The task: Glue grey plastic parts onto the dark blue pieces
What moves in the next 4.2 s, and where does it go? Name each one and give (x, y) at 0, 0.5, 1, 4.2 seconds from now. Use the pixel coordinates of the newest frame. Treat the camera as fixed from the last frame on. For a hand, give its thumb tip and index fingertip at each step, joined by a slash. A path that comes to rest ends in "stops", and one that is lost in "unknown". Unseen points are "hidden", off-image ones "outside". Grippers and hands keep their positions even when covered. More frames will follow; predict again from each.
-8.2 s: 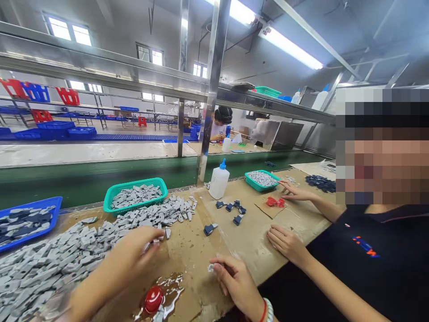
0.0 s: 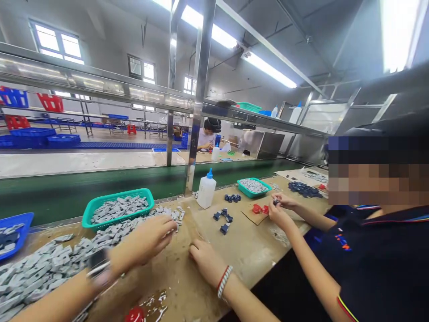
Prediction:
right hand: (193, 252)/(189, 255) (198, 254)/(192, 251) (207, 281)/(196, 278) (166, 283)/(168, 277)

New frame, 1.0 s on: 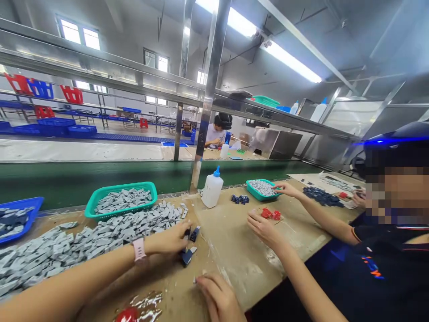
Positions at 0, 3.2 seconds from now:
right hand: (206, 289)/(194, 284) (162, 286)/(164, 281)

